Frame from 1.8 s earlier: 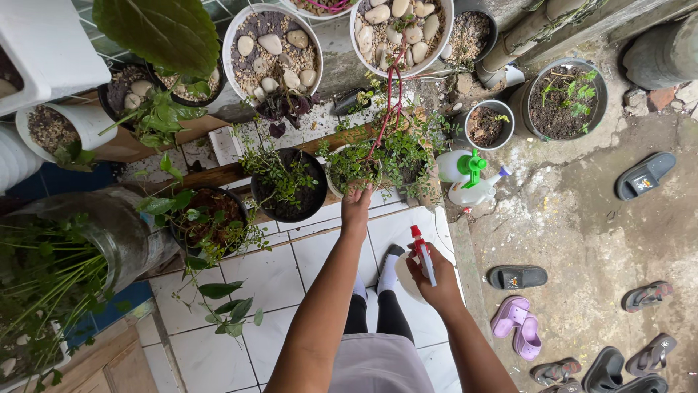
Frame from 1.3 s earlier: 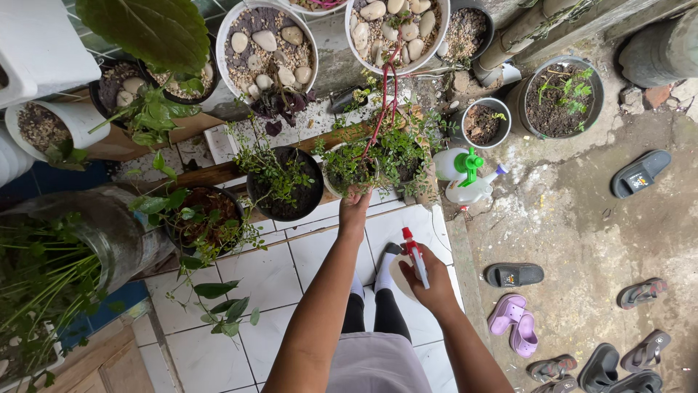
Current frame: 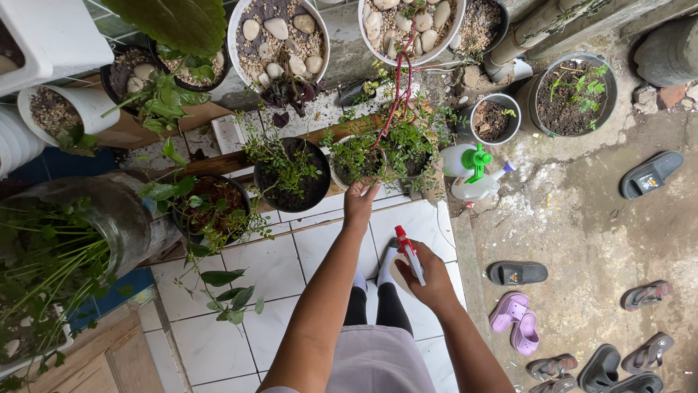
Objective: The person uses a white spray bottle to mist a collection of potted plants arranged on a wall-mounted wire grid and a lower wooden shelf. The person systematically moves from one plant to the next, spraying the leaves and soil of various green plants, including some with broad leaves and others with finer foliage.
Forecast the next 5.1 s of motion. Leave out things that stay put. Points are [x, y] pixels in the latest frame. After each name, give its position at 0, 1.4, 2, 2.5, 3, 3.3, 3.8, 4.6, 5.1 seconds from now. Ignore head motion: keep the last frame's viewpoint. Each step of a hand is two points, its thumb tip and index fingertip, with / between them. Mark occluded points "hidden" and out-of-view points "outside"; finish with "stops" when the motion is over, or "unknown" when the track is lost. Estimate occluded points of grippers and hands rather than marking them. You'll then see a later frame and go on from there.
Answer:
white spray bottle with red nozzle: [408, 264] [419, 257] [426, 257] [432, 255] [432, 251] [431, 245] [432, 238] [419, 249] [401, 258]
left hand: [379, 184]/[376, 181] [371, 178]/[370, 179] [373, 176]/[373, 176] [371, 169]/[370, 166] [351, 177]/[347, 172] [343, 150]/[343, 146] [363, 133]/[366, 124] [354, 147]/[353, 149] [347, 168]/[341, 167]
right hand: [399, 263]/[402, 242] [408, 253]/[413, 233] [414, 256]/[420, 239] [418, 258]/[427, 232] [421, 256]/[427, 230] [422, 251]/[425, 225] [420, 245]/[422, 219] [406, 255]/[409, 228] [388, 265]/[391, 237]

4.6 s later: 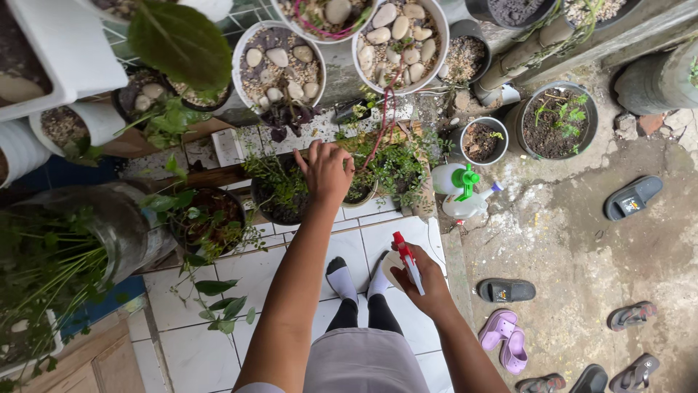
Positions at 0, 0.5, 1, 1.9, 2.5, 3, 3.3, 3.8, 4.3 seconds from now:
white spray bottle with red nozzle: [405, 266] [387, 274] [379, 275] [379, 276] [380, 272] [390, 267] [396, 268] [406, 268] [416, 270]
left hand: [347, 164]/[346, 166] [339, 184]/[334, 183] [337, 198]/[332, 195] [336, 201]/[330, 198] [336, 202]/[330, 197] [334, 202]/[328, 198] [333, 200]/[326, 195] [334, 199]/[329, 194] [339, 192]/[334, 186]
right hand: [393, 272]/[396, 245] [375, 280]/[379, 253] [367, 276]/[372, 250] [371, 282]/[371, 263] [371, 280]/[374, 260] [378, 273]/[382, 255] [386, 273]/[390, 250] [395, 271]/[400, 249] [403, 270]/[408, 248]

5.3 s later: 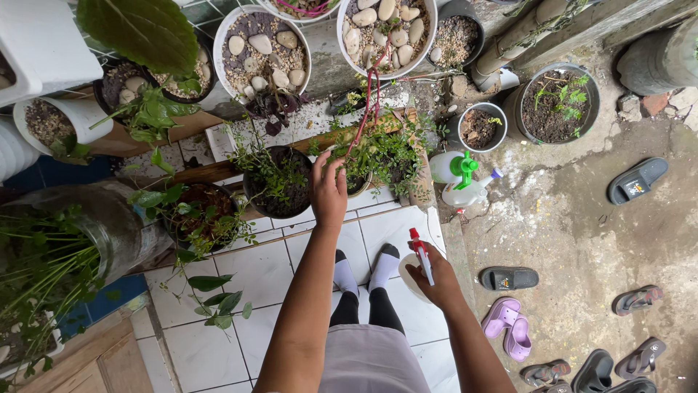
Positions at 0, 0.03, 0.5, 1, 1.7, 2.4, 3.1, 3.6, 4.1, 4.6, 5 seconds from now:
white spray bottle with red nozzle: [419, 265] [420, 264] [431, 263] [437, 259] [446, 261] [421, 259] [386, 259] [383, 261] [386, 262] [385, 259] [377, 262]
left hand: [343, 170]/[340, 163] [344, 171]/[340, 162] [365, 196]/[358, 178] [387, 210]/[387, 195] [409, 189]/[403, 160] [373, 185]/[363, 163] [344, 186]/[332, 179] [333, 188]/[322, 183] [324, 188]/[313, 184] [320, 190]/[307, 186] [319, 192]/[307, 187]
right hand: [407, 268]/[412, 243] [407, 267]/[413, 242] [420, 263]/[423, 246] [426, 261]/[430, 245] [432, 264]/[437, 244] [410, 264]/[413, 243] [377, 266]/[380, 241] [374, 270]/[379, 245] [376, 268]/[381, 247] [376, 265]/[380, 243] [369, 272]/[371, 249]

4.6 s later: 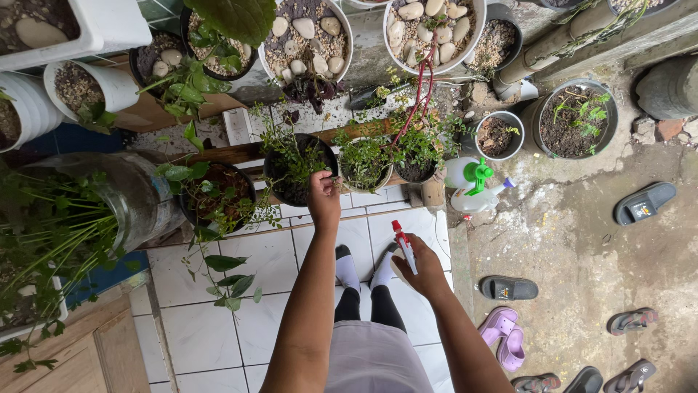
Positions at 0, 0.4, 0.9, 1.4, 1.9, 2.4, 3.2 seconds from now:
white spray bottle with red nozzle: [404, 252] [397, 255] [397, 253] [400, 252] [385, 251] [365, 253] [342, 254]
left hand: [342, 180]/[330, 174] [341, 181]/[330, 175] [343, 180]/[331, 176] [343, 182]/[332, 176] [345, 192]/[339, 189] [338, 206]/[335, 198] [301, 218]/[295, 212]
right hand: [394, 258]/[400, 237] [387, 264]/[391, 242] [388, 261]/[391, 239] [391, 257]/[396, 240] [375, 257]/[379, 239] [356, 258]/[357, 240] [333, 264]/[334, 237]

